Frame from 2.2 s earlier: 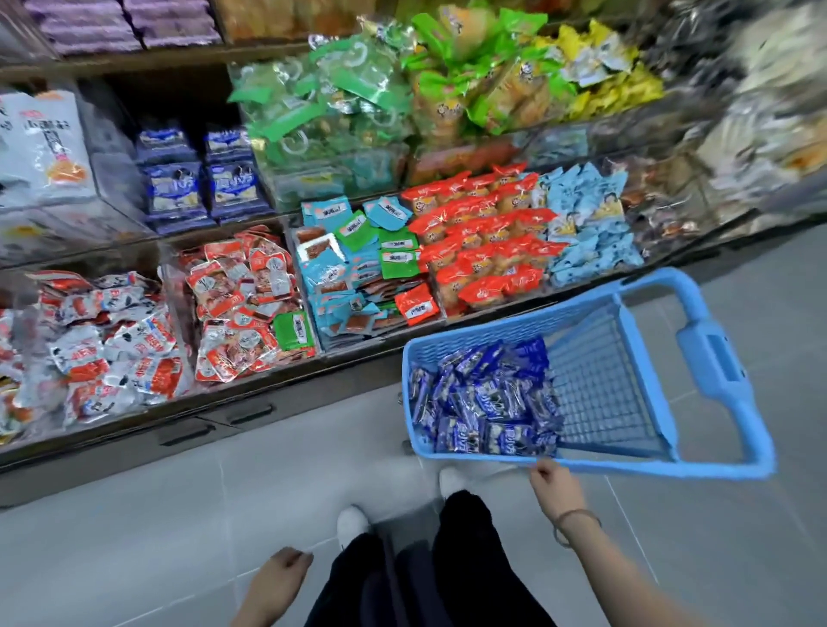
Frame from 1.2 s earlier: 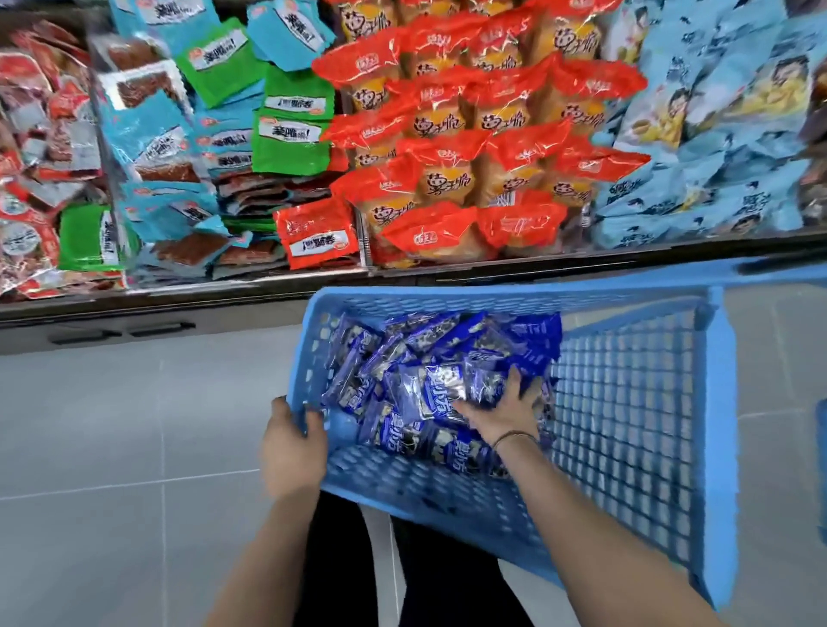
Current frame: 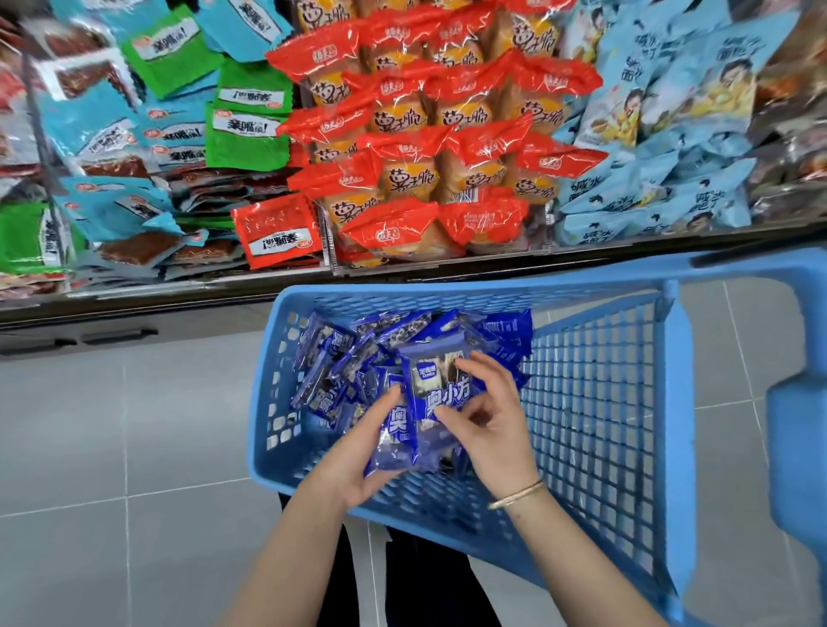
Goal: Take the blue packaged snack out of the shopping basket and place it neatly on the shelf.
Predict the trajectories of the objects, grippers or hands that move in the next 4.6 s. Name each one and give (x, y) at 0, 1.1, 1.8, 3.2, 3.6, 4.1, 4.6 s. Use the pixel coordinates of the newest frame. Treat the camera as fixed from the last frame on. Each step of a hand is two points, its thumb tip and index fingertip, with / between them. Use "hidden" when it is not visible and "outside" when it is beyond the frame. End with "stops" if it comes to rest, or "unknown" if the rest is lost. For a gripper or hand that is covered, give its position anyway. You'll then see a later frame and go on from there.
stack of blue snack packets: (426, 401) (300, 432) (374, 426) (259, 468) outside outside outside
blue snack packet: hidden hidden hidden (518, 464) (380, 513) outside outside
left hand: (408, 388)/(429, 394) (298, 441)/(304, 406) (382, 421)/(366, 386) (244, 475)/(256, 451) outside outside outside
right hand: (435, 409)/(451, 361) (407, 397)/(436, 392) (392, 403)/(395, 363) (519, 435)/(535, 432) (411, 487)/(424, 464) (14, 512)/outside outside

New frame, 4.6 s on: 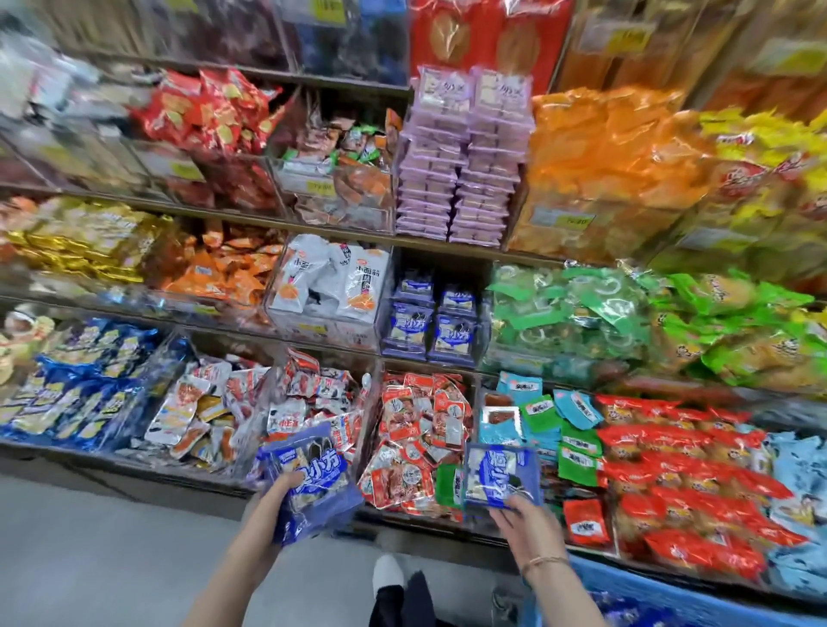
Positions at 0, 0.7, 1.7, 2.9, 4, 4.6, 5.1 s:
stack of blue snack packets: (311, 481) (331, 349) (355, 282) (353, 276) (352, 290) stops
blue snack packet: (501, 476) (447, 360) (457, 289) (447, 271) (447, 271) (449, 275) (441, 269)
left hand: (307, 480)/(312, 469) (327, 345)/(327, 345) (349, 280)/(356, 281) (345, 273)/(351, 285) (349, 269)/(341, 297) (349, 278)/(337, 297) (349, 274)/(357, 289)
right hand: (503, 502)/(510, 489) (439, 376)/(449, 371) (458, 296)/(455, 292) (378, 272)/(375, 281) (432, 293)/(437, 286) (423, 284)/(433, 280) (372, 294)/(381, 291)

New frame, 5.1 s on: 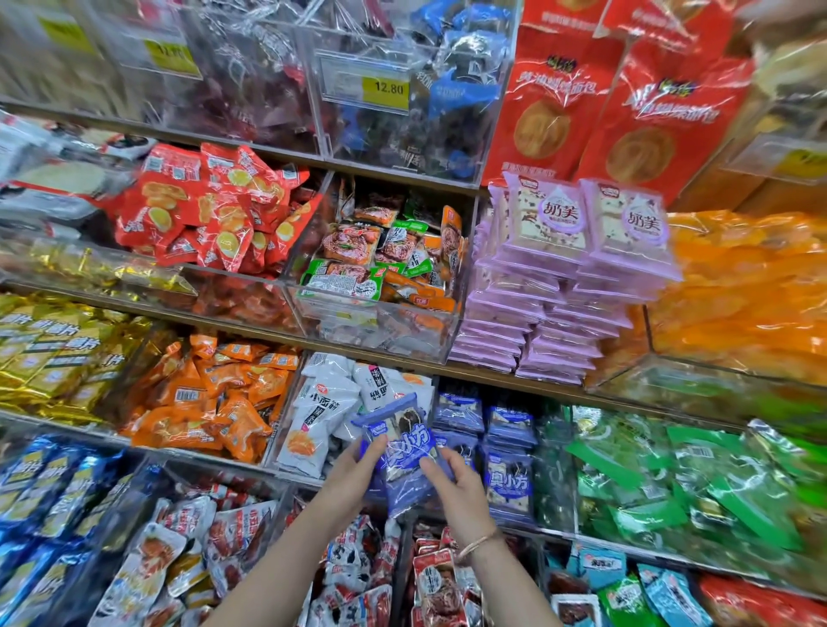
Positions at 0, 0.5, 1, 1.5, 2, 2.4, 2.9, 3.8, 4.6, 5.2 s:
stack of blue snack packets: (398, 455) (394, 456) (392, 457) (426, 454) (476, 422) (469, 413) (454, 412) (459, 405) stops
blue snack packet: (403, 442) (511, 430) (519, 421) stops
left hand: (389, 436)/(394, 440) (388, 446)/(377, 439) (387, 443)/(385, 436) (423, 441)/(423, 438) (399, 460)/(392, 435) (397, 464)/(391, 434) (398, 468)/(392, 432) (399, 466)/(389, 434) outside outside
right hand: (418, 459)/(426, 444) (515, 445)/(516, 452) (515, 446)/(511, 445) (424, 479)/(431, 474) (485, 433)/(493, 432) (469, 433)/(485, 400) (453, 429)/(463, 395) (457, 445)/(473, 420) outside outside

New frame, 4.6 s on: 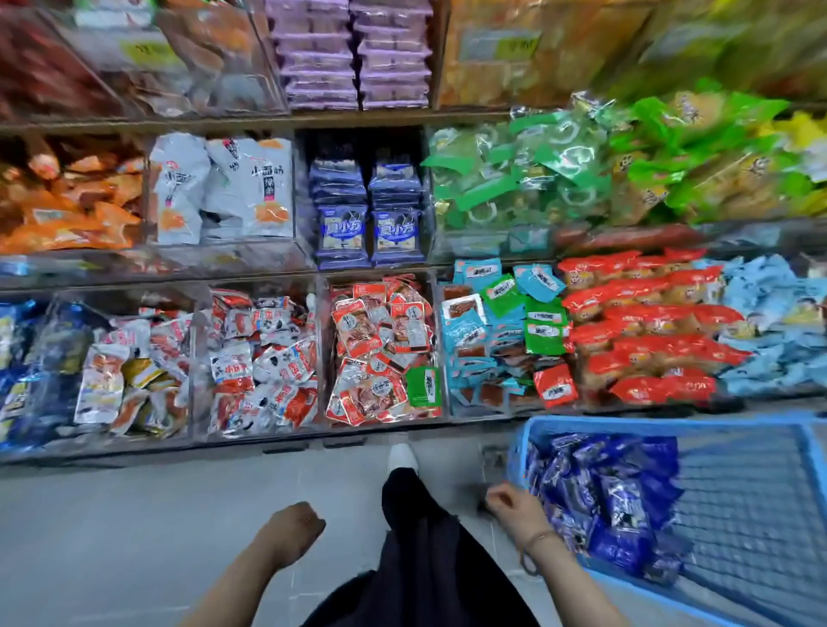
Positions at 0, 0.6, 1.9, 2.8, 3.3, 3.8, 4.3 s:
stack of blue snack packets: hidden hidden (668, 555) (617, 513) (631, 486) (563, 480) (554, 507)
left hand: (320, 518)/(311, 532) outside (515, 494)/(513, 508) (517, 492)/(515, 502) (618, 503)/(562, 479) (561, 467)/(547, 466) (545, 491)/(543, 489)
right hand: (490, 502)/(485, 512) outside (666, 545)/(658, 532) (613, 519)/(606, 477) (640, 486)/(628, 485) (633, 478)/(645, 465) (637, 470)/(642, 456)

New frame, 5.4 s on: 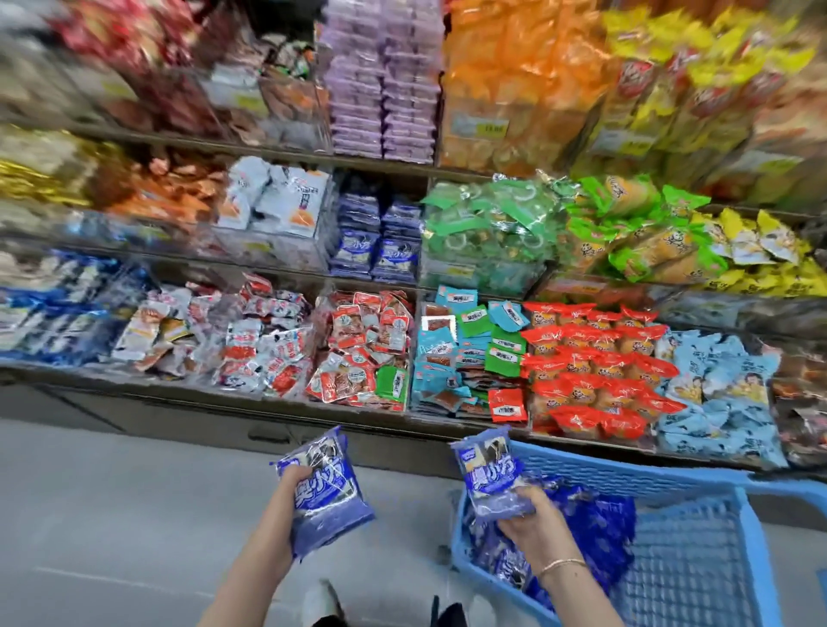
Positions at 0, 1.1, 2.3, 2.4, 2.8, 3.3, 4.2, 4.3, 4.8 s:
stack of blue snack packets: (323, 491) (284, 258) (290, 229) (290, 227) (293, 239) (291, 237) (301, 229) (313, 217) (396, 200)
blue snack packet: (491, 474) (381, 232) (391, 192) (391, 192) (391, 192) (391, 192) (391, 192) (391, 192) hidden
blue snack packet: hidden hidden hidden (294, 222) (347, 225) (358, 194) stops
left hand: (313, 473)/(331, 481) (273, 234)/(278, 249) (286, 209)/(282, 225) (289, 209)/(284, 227) (273, 205)/(267, 228) (272, 208)/(267, 227) (281, 203)/(279, 220) (295, 202)/(296, 208) (315, 225)/(299, 215)
right hand: (514, 494)/(514, 494) (395, 241)/(394, 245) (327, 215)/(333, 222) (298, 220)/(311, 226) (353, 228)/(357, 234) (363, 196)/(379, 200) (327, 207)/(324, 213) (324, 222)/(330, 220) (398, 205)/(398, 210)

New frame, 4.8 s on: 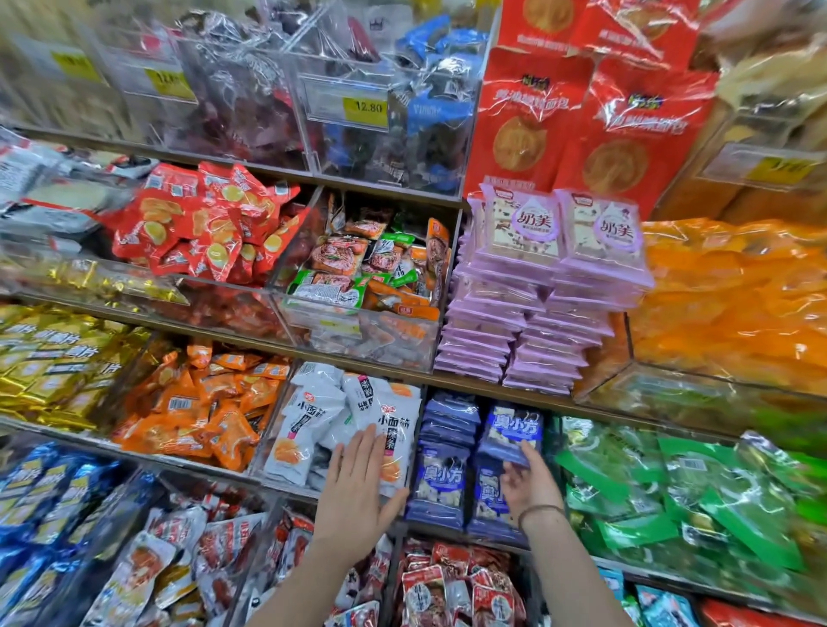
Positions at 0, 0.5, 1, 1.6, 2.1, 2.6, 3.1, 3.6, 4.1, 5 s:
left hand: (406, 486)/(376, 449) (402, 487)/(376, 444) (404, 485)/(377, 443) (405, 487)/(378, 443) (410, 533)/(393, 501) outside outside outside outside outside
right hand: (515, 443)/(511, 443) (486, 477)/(479, 482) (493, 442)/(492, 448) (447, 442)/(441, 436) (483, 531)/(473, 528) outside outside outside outside outside

